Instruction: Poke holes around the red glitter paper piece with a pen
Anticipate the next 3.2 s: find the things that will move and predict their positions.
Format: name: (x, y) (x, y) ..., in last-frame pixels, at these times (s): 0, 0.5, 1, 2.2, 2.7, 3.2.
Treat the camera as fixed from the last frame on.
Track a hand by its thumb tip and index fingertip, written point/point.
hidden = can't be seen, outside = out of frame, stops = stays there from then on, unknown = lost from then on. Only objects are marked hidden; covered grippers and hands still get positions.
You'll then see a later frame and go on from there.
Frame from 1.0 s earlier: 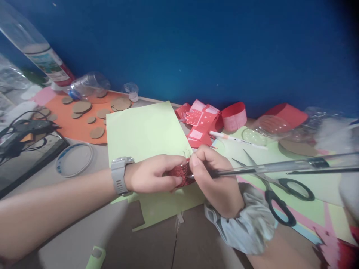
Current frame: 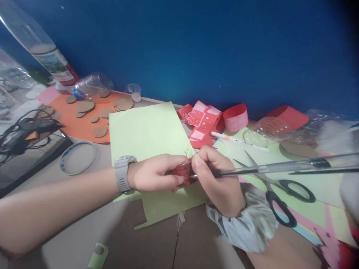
red glitter paper piece: (182, 173) (183, 165) (182, 166) stops
clear pen with black grip: (266, 169) (274, 182) (270, 172) (267, 171) stops
left hand: (184, 183)/(182, 183) (187, 174)/(183, 173) (186, 179)/(182, 177) stops
right hand: (194, 161)/(201, 174) (205, 155)/(209, 175) (197, 154)/(202, 171) (196, 158)/(205, 172) stops

